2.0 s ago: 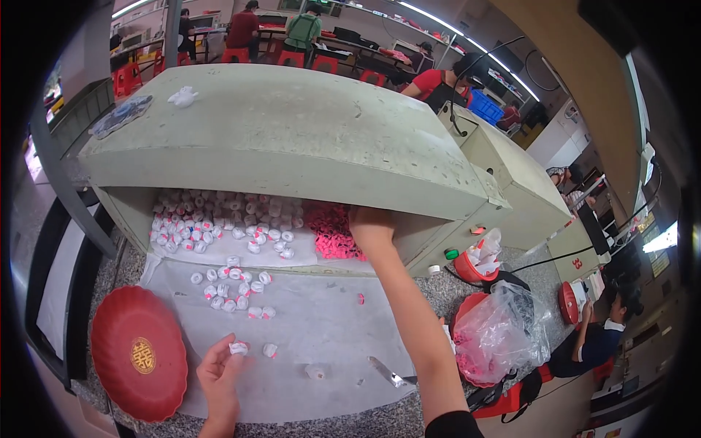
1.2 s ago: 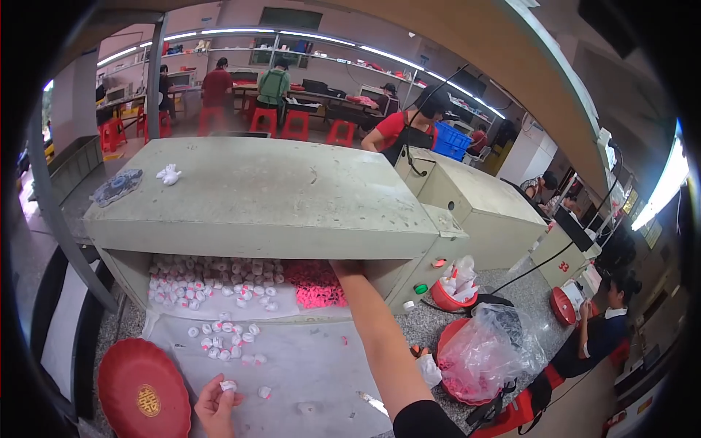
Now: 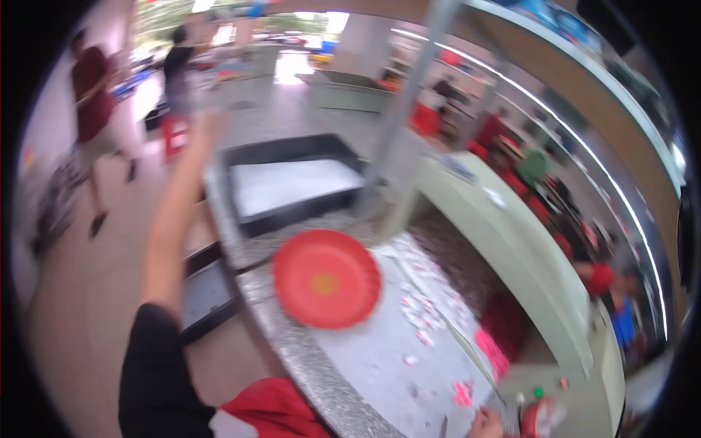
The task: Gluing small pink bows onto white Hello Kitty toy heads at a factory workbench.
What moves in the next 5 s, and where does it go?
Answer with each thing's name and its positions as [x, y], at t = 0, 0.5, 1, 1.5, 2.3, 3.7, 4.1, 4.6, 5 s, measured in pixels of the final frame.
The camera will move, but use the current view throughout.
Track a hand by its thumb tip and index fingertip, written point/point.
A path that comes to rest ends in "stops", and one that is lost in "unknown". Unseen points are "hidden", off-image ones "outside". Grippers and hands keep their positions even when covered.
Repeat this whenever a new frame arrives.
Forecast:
white Hello Kitty toy head: [298, 198] [399, 325] [433, 361] [435, 378] stops
small clear glue bottle: [415, 391] [415, 391] [421, 391] [453, 415] [441, 416] stops
left hand: [219, 115]/[225, 115] [393, 324]/[403, 315] [427, 366]/[437, 351] [427, 385]/[437, 367] stops
right hand: [485, 424]/[492, 422] [390, 411]/[419, 391] [406, 391]/[420, 387] [432, 417]/[455, 409] [427, 415]/[446, 407] stops

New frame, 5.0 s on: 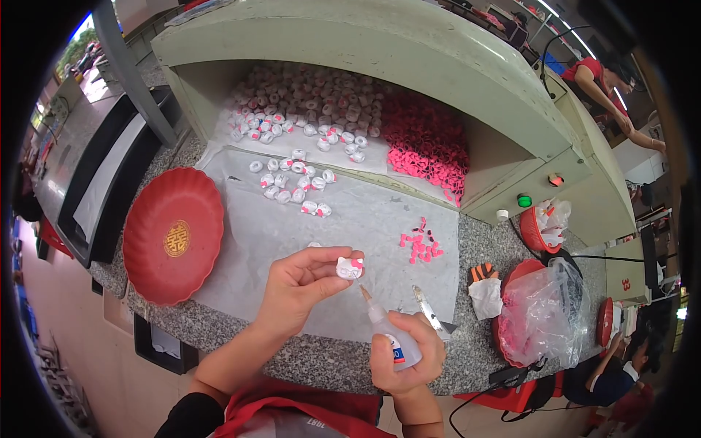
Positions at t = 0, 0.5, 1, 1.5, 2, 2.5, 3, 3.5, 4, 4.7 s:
white Hello Kitty toy head: [349, 267] [349, 266] [384, 278] [437, 300] [352, 270] [344, 267] [354, 277] [359, 279] [359, 282] [360, 286]
small clear glue bottle: [394, 341] [397, 340] [439, 334] [468, 328] [473, 302] [429, 268] [435, 266] [428, 282] [406, 289] [400, 294]
crumpled white tissue: [485, 298] [485, 298] [486, 296] [438, 320] [474, 290] stops
small pink bow: hidden hidden hidden hidden hidden hidden hidden [400, 285] [364, 287] [366, 289]
left hand: [344, 282]/[347, 249] [343, 282]/[346, 251] [374, 289]/[380, 261] [430, 310]/[434, 288] [349, 281]/[352, 255] [338, 278]/[341, 252] [349, 288]/[352, 261] [353, 291]/[357, 265] [352, 295]/[358, 268] [353, 293]/[362, 273]
right hand: [375, 332]/[395, 313] [382, 334]/[399, 314] [469, 306]/[484, 297] [455, 318]/[461, 311] [458, 291]/[462, 293] [415, 266]/[431, 259] [422, 267]/[431, 260] [400, 287]/[405, 276] [375, 291]/[379, 286] [367, 294]/[372, 282]

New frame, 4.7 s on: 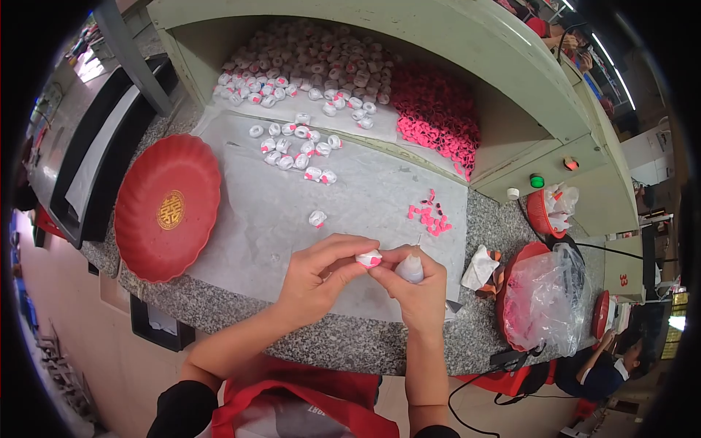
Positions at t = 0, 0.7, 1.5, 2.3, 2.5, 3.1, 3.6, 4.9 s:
white Hello Kitty toy head: [368, 258] [370, 250] [357, 262] [355, 263] [357, 264] [370, 260] [366, 261] [155, 194]
white Hello Kitty toy head: [328, 177] [328, 177] [328, 177] [328, 177] [328, 177] [328, 177] [328, 177] [366, 239]
small clear glue bottle: [410, 268] [409, 262] [397, 277] [396, 269] [397, 269] [406, 264] [405, 266] [429, 268]
left hand: [361, 266]/[371, 244] [361, 261]/[370, 238] [346, 264]/[344, 244] [351, 267]/[346, 251] [352, 270]/[349, 253] [359, 267]/[361, 247] [354, 268]/[360, 250] [361, 251]/[368, 220]
right hand: [374, 267]/[381, 254] [372, 260]/[379, 253] [362, 273]/[368, 256] [363, 270]/[368, 254] [366, 268]/[370, 253] [370, 266]/[377, 251] [368, 265]/[377, 252] [417, 274]/[430, 247]

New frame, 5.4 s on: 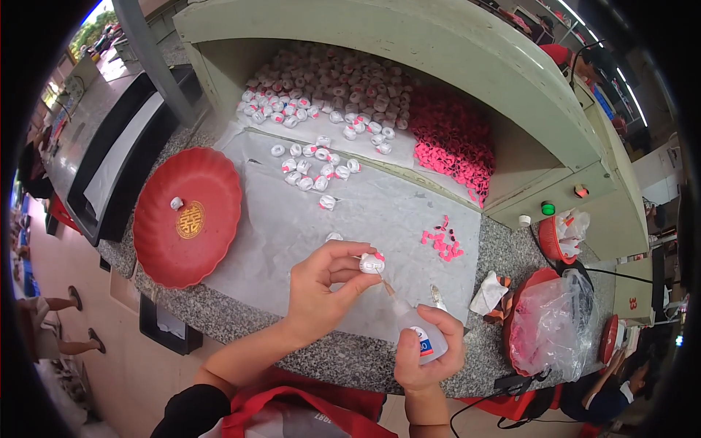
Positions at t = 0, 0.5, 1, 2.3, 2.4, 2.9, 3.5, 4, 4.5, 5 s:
small clear glue bottle: [419, 333] [417, 330] [415, 334] [417, 334] [417, 334] [422, 333] [440, 314] [438, 245] [429, 240] [427, 299]
small pink bow: hidden hidden hidden hidden hidden hidden hidden hidden [414, 235] [388, 281]
right hand: [404, 333]/[423, 309] [401, 329]/[420, 306] [396, 331]/[415, 308] [403, 330]/[420, 309] [403, 331]/[418, 311] [406, 326]/[426, 307] [436, 314]/[438, 293] [431, 242]/[437, 240] [419, 238]/[426, 234] [389, 291]/[395, 280]

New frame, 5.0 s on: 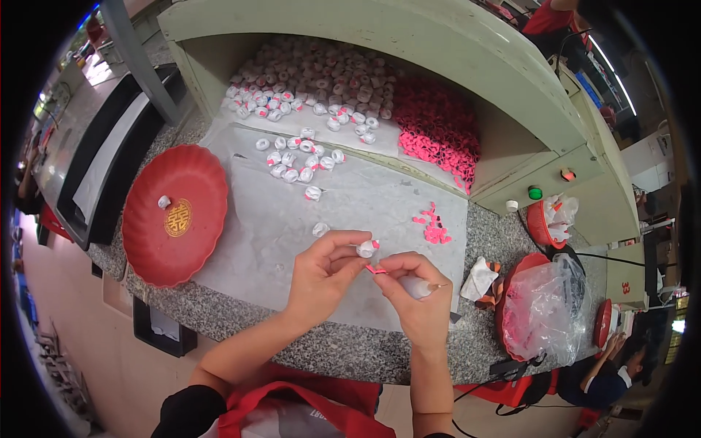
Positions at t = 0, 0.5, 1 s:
white Hello Kitty toy head: [367, 249] [377, 260] [386, 253]
small clear glue bottle: [416, 286] [422, 279] [423, 274]
small pink bow: [376, 269] [375, 268] [392, 256]
left hand: [363, 262]/[365, 238] [364, 276]/[371, 252] [372, 257]/[381, 241]
right hand: [378, 279]/[383, 268] [383, 271]/[390, 263] [387, 263]/[393, 254]

